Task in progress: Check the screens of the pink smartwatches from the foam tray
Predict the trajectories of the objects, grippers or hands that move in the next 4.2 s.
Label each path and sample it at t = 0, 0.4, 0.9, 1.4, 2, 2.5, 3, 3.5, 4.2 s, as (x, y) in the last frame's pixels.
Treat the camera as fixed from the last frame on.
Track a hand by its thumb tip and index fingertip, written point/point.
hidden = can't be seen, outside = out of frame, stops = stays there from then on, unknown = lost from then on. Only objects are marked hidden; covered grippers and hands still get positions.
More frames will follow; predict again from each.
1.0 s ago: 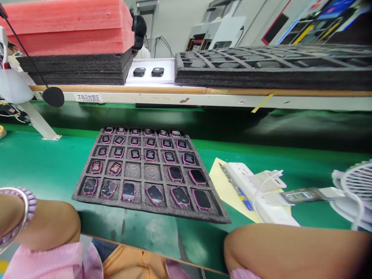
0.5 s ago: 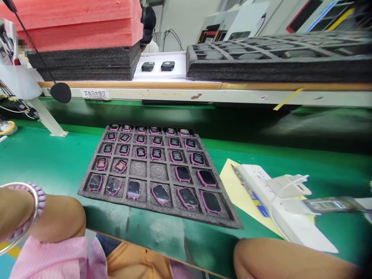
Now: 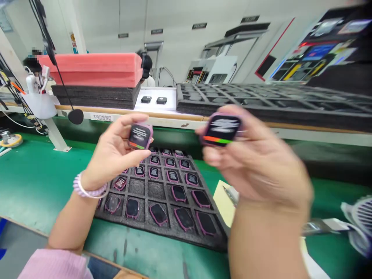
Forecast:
pink smartwatch: (140, 136) (150, 137) (155, 140) (154, 140) (161, 79) (159, 73) (157, 77) (154, 128) (155, 135)
pink smartwatch: (222, 129) (173, 138) (174, 141) (173, 140) (185, 79) (186, 71) (185, 74) (176, 131) (173, 137)
left hand: (155, 151)/(145, 121) (156, 147)/(153, 127) (156, 144)/(157, 127) (152, 146)/(157, 127) (158, 94)/(163, 63) (168, 88)/(164, 49) (168, 90)/(162, 52) (164, 140)/(158, 110) (160, 141)/(158, 123)
right hand: (205, 139)/(202, 116) (169, 148)/(170, 130) (167, 145)/(168, 133) (166, 148)/(167, 132) (195, 59)/(182, 67) (185, 89)/(184, 55) (182, 92)/(183, 58) (174, 144)/(173, 115) (171, 145)/(168, 126)

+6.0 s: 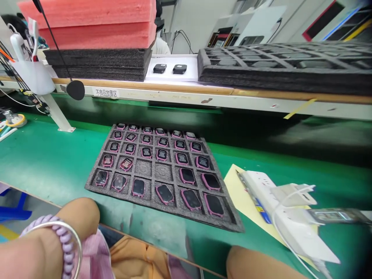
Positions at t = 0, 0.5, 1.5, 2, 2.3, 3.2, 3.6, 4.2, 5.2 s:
pink smartwatch: hidden (143, 91) (166, 115) (165, 114) (166, 114) (159, 112) (157, 110) (158, 112) (161, 113)

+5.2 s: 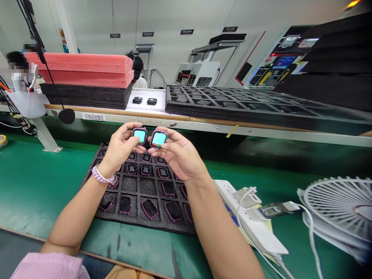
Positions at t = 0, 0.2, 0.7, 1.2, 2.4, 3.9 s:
left hand: (140, 138)/(141, 126) (139, 140)/(140, 124) (139, 141)/(136, 123) (142, 143)/(139, 124) (142, 138)/(142, 129) (148, 182)/(149, 174)
right hand: (158, 145)/(157, 131) (159, 147)/(156, 131) (159, 144)/(156, 135) (156, 147)/(156, 129) (156, 140)/(157, 135) (152, 183)/(150, 171)

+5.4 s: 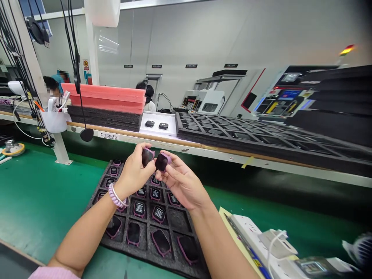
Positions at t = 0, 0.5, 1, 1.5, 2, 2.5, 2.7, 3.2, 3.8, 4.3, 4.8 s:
pink smartwatch: (148, 157) (149, 160) (147, 161) (146, 162) (148, 162) (149, 162) (149, 162) (149, 162) (147, 160) (154, 162) (159, 164)
pink smartwatch: (162, 162) (163, 167) (164, 169) (166, 169) (167, 169) (167, 169) (167, 169) (167, 169) (165, 166) (174, 165) (175, 166)
left hand: (154, 161)/(150, 147) (153, 164)/(149, 150) (153, 164)/(149, 151) (153, 165)/(150, 151) (155, 164)/(151, 152) (156, 164)/(151, 152) (157, 164)/(152, 152) (157, 164)/(152, 152) (150, 155)/(149, 154) (151, 157)/(153, 149) (156, 165)/(157, 154)
right hand: (166, 165)/(163, 152) (167, 170)/(159, 157) (169, 171)/(165, 157) (171, 170)/(168, 156) (171, 170)/(168, 157) (172, 170)/(167, 157) (172, 171)/(167, 157) (172, 171)/(167, 157) (167, 161)/(162, 156) (179, 160)/(171, 154) (171, 168)/(170, 155)

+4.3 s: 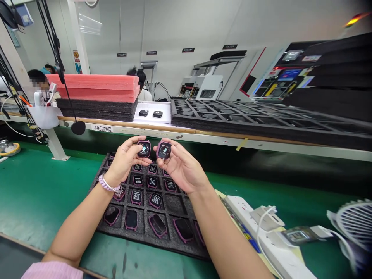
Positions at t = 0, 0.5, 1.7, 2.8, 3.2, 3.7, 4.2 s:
pink smartwatch: (144, 149) (147, 150) (147, 151) (155, 154) (150, 146) (145, 141) (146, 145)
pink smartwatch: (164, 150) (164, 151) (165, 150) (175, 152) (176, 149) (173, 146) (171, 150)
left hand: (143, 146)/(146, 138) (148, 153)/(149, 142) (149, 157)/(150, 140) (153, 156)/(157, 141) (153, 149)/(150, 126) (147, 149)/(147, 129) (150, 148)/(149, 134)
right hand: (170, 145)/(163, 141) (162, 154)/(162, 142) (162, 158)/(161, 141) (171, 156)/(170, 142) (187, 141)/(173, 136) (177, 146)/(172, 136) (167, 152)/(167, 139)

